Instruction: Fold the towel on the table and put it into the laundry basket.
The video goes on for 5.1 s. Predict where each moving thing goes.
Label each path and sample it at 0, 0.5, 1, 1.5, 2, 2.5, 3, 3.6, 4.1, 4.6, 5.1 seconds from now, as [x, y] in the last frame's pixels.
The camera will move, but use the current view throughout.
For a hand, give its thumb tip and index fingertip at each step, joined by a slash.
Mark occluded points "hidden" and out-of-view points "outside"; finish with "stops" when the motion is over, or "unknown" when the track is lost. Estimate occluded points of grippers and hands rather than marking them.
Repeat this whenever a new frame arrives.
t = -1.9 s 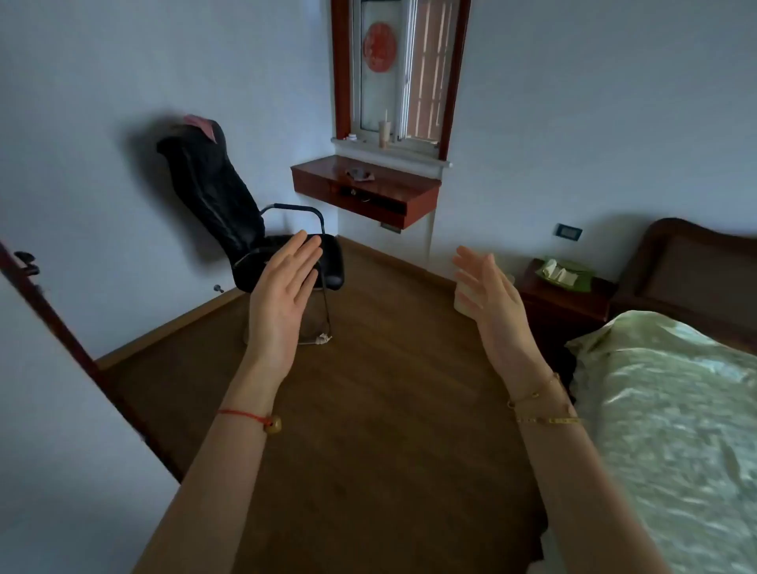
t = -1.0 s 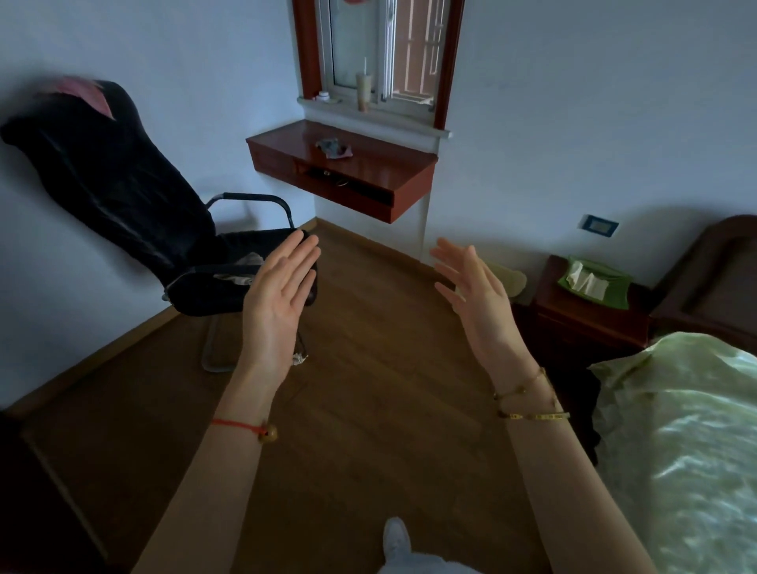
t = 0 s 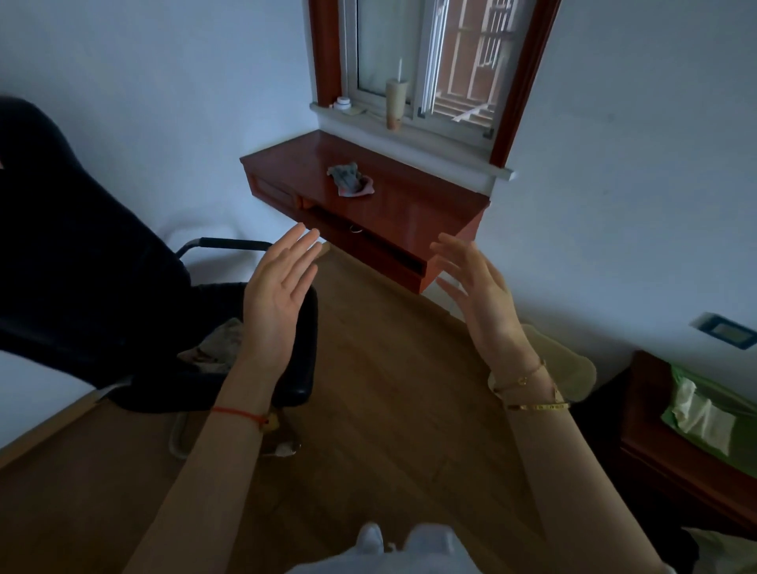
grey and pink polka-dot towel: [349, 180] [349, 180] [349, 180] [349, 180] [349, 180] [349, 179] [350, 176] [348, 152] [371, 111] [399, 70] [404, 75]
left hand: [287, 248]/[304, 227] [319, 171]/[330, 165] [325, 132]/[328, 131] [314, 132]/[315, 126] [325, 164]/[330, 156] [330, 175]/[334, 168] [334, 166]/[333, 164] [347, 126]/[346, 127] [355, 79]/[358, 72] outside outside
right hand: [465, 239]/[437, 236] [437, 164]/[418, 168] [409, 122]/[394, 125] [370, 133]/[362, 135] [351, 172]/[351, 173] [353, 184]/[353, 183] [345, 183]/[353, 185] [360, 150]/[361, 146] [404, 85]/[403, 84] outside outside

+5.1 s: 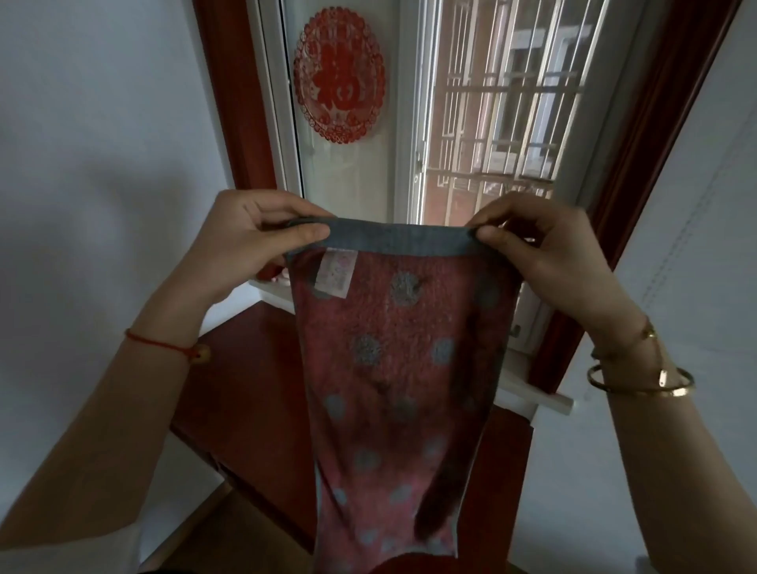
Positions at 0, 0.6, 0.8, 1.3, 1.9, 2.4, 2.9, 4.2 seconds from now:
grey and pink polka-dot towel: [399, 385] [392, 412] [393, 437] [393, 448] [394, 460] [391, 441] [386, 379] [390, 503]
left hand: [325, 230]/[331, 214] [355, 340]/[357, 333] [355, 391]/[359, 385] [348, 491]/[354, 484] [359, 400]/[360, 391] [351, 386]/[353, 382] [331, 369]/[333, 360] [330, 542]/[333, 530]
right hand: [481, 230]/[473, 229] [429, 331]/[424, 332] [429, 384]/[423, 383] [423, 495]/[419, 499] [442, 407]/[440, 401] [443, 391]/[439, 388] [453, 369]/[451, 365] [454, 538]/[448, 533]

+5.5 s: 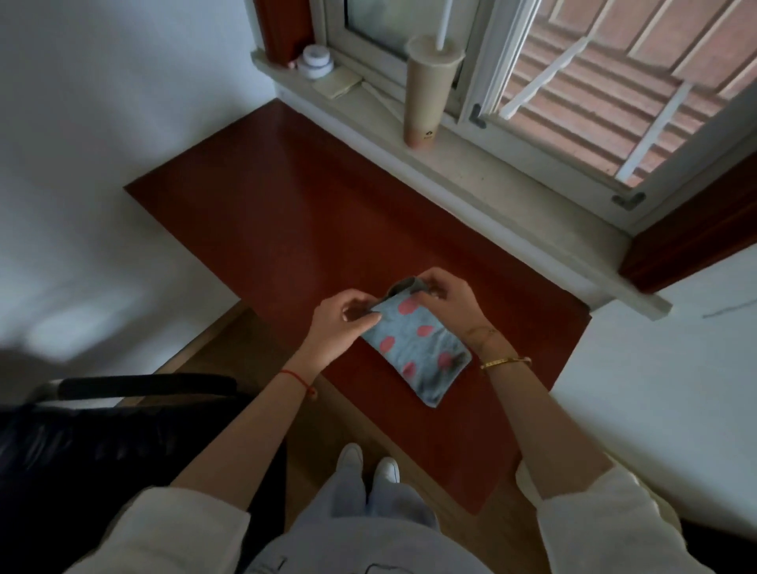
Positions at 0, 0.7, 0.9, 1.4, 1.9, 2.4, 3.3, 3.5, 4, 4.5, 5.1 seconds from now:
grey and pink polka-dot towel: [415, 341] [427, 369] [426, 365] [422, 375] [418, 378] [435, 382] outside outside [593, 497] [551, 482] [559, 491]
left hand: [378, 317]/[375, 306] [417, 308]/[422, 290] [418, 315]/[425, 306] [393, 399]/[402, 390] [405, 361]/[393, 329] [419, 372]/[416, 347] [741, 563]/[728, 534] [734, 560]/[713, 520] [602, 477]/[596, 477] [558, 456]/[547, 457] [589, 464]/[585, 470]
right hand: [414, 295]/[414, 290] [477, 324]/[478, 310] [469, 323]/[469, 319] [460, 410]/[443, 395] [445, 368]/[455, 350] [462, 390]/[477, 371] outside outside [594, 502]/[598, 496] [558, 487]/[561, 485] [598, 495]/[591, 490]

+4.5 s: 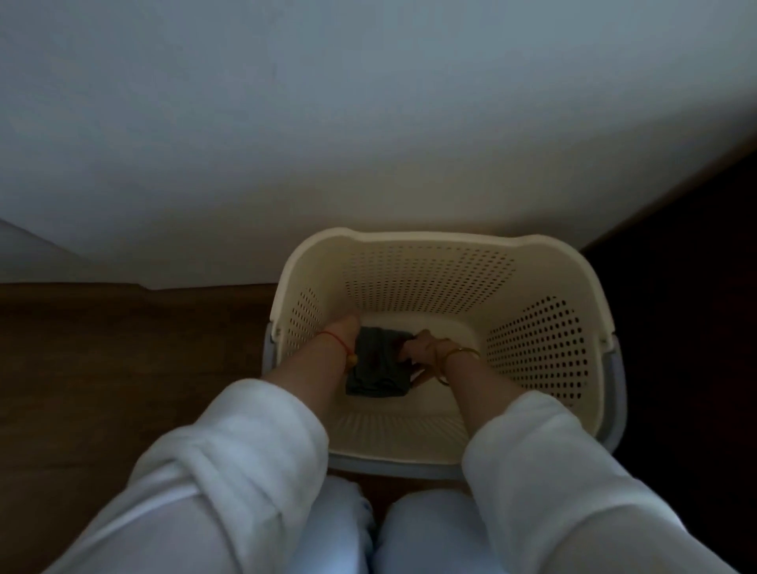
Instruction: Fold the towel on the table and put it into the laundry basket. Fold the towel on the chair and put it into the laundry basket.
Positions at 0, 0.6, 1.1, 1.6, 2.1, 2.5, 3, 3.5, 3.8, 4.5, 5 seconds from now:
left hand: [357, 310]/[354, 324] [350, 284]/[364, 302] unknown
right hand: [395, 359]/[409, 348] [421, 330]/[416, 328] unknown

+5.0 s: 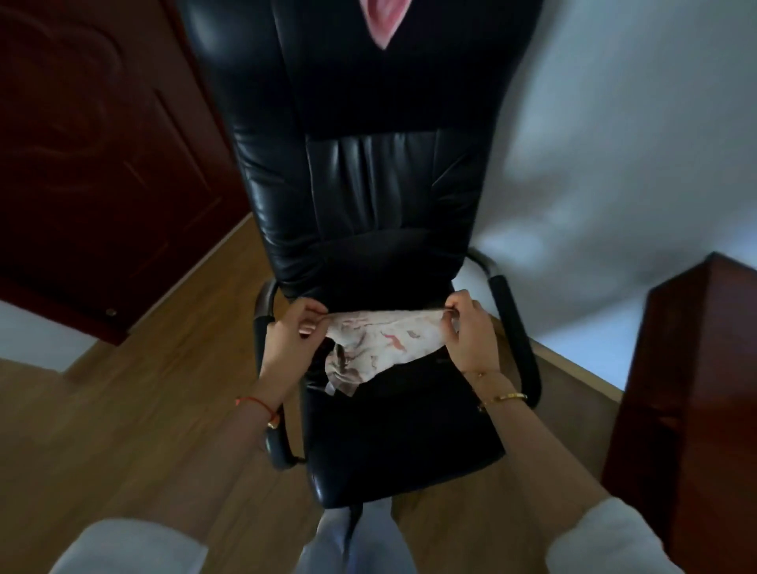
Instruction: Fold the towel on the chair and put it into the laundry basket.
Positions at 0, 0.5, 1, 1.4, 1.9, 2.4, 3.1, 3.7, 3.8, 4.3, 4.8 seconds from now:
beige plaid bear-print towel: [378, 343] [484, 452] hidden hidden outside outside outside outside outside outside outside
left hand: [325, 322]/[325, 315] [417, 340]/[428, 331] unknown
right hand: [448, 314]/[449, 311] [723, 510]/[708, 490] unknown

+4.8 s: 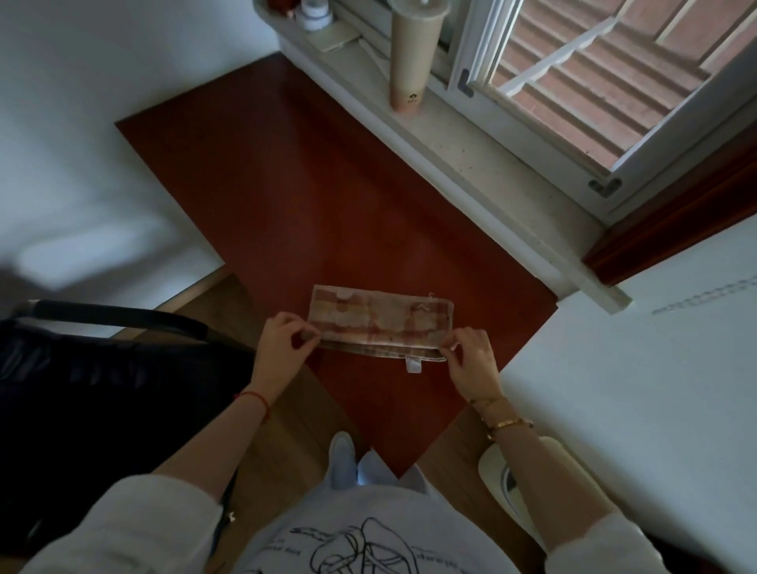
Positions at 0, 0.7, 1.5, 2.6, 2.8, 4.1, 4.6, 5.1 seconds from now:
beige plaid bear-print towel: [381, 323] [371, 327] [381, 285] [394, 321] [392, 335] [407, 346] [520, 477] outside
left hand: [316, 342]/[316, 339] [319, 338]/[303, 330] [345, 260]/[340, 245] [377, 281]/[377, 271] [370, 325]/[374, 317] [388, 331]/[384, 323] [519, 445]/[518, 428] outside
right hand: [447, 352]/[445, 351] [352, 289]/[349, 283] [387, 235]/[390, 225] [430, 274]/[430, 269] [427, 318]/[424, 313] [428, 339]/[432, 331] [567, 474]/[554, 477] outside

